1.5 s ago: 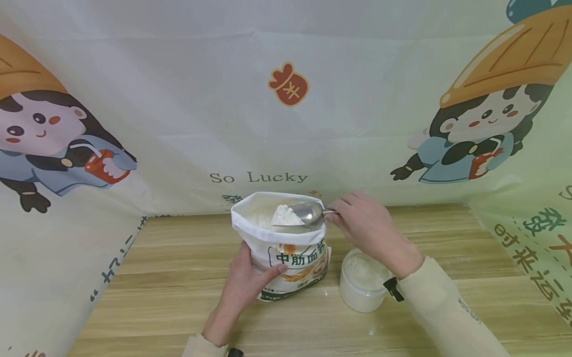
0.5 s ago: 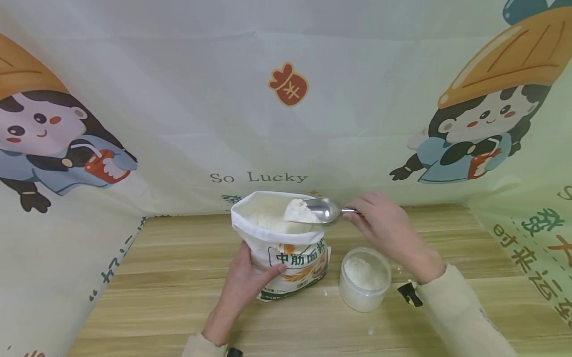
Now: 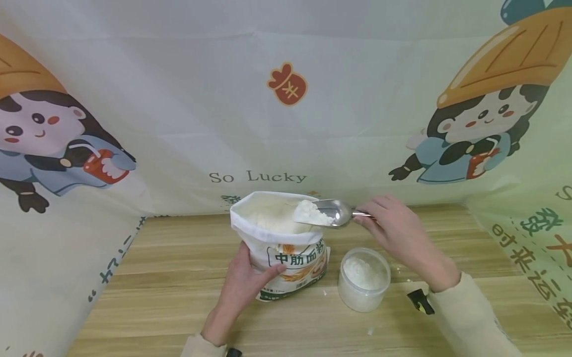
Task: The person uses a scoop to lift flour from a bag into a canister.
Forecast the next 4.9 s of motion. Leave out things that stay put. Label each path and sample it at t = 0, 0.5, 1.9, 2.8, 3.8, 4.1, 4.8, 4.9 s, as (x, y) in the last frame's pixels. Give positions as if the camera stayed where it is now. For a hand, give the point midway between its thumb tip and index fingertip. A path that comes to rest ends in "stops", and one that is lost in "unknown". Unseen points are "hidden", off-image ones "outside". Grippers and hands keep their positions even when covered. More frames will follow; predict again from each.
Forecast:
metal flour scoop: (333, 213) (348, 218) (399, 254) (397, 264) (391, 265) (388, 264) stops
right hand: (344, 215) (356, 220) (403, 251) (402, 257) (389, 254) (392, 255) (384, 253) (385, 253)

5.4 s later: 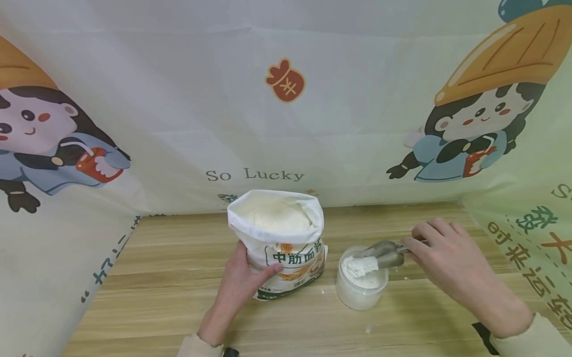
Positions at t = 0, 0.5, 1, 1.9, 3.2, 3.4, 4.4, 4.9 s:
metal flour scoop: (387, 255) (390, 251) (387, 234) (334, 212) (313, 218) (309, 219) (301, 220) (296, 220)
right hand: (391, 245) (392, 239) (396, 232) (344, 212) (334, 214) (328, 215) (309, 215) (303, 216)

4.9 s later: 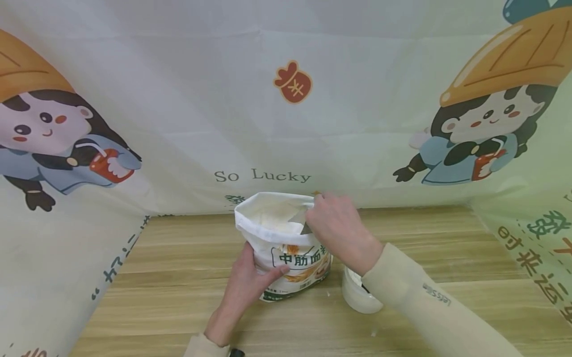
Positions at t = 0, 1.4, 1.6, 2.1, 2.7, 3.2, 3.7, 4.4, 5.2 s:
metal flour scoop: (302, 221) (304, 225) (304, 222) (304, 217) (312, 212) (322, 211) (332, 213) (362, 217) (391, 242)
right hand: (309, 218) (308, 221) (308, 219) (317, 219) (323, 215) (332, 215) (342, 217) (370, 221) (396, 244)

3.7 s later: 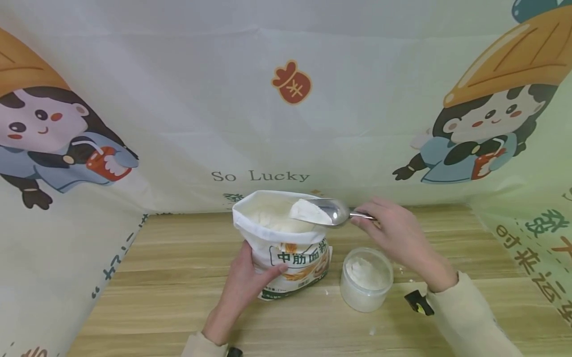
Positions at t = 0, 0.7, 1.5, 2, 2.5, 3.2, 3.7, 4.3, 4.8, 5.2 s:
metal flour scoop: (331, 212) (360, 216) (389, 240) (400, 253) (400, 262) (398, 265) (395, 265) (388, 266) (389, 259) (392, 255)
right hand: (341, 215) (369, 220) (394, 243) (405, 253) (406, 258) (404, 258) (398, 258) (390, 257) (394, 252) (398, 247)

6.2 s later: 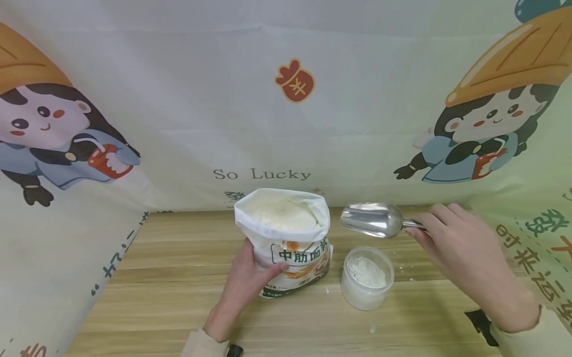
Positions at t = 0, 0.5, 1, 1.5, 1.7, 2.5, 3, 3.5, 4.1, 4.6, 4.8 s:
metal flour scoop: (383, 220) (349, 212) (334, 213) (327, 215) (325, 216) (315, 217) (308, 216) (303, 217) (298, 217) stops
right hand: (396, 224) (359, 211) (347, 213) (347, 213) (344, 214) (331, 216) (321, 216) (314, 217) (309, 215) stops

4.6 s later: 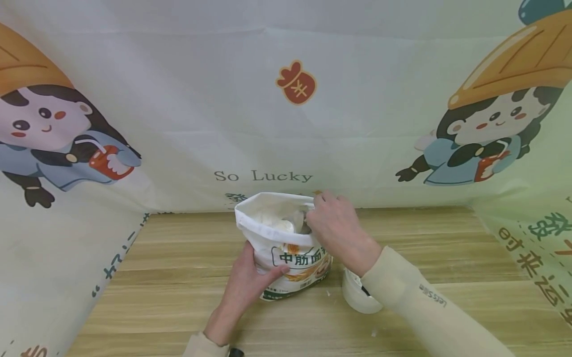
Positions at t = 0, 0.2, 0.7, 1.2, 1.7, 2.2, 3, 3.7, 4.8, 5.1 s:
metal flour scoop: (299, 221) (298, 221) (298, 221) (301, 220) (304, 217) (310, 213) (325, 214) (342, 217) (380, 236) (391, 242)
right hand: (308, 220) (307, 219) (307, 221) (306, 221) (312, 217) (319, 214) (334, 217) (352, 221) (387, 241) (397, 247)

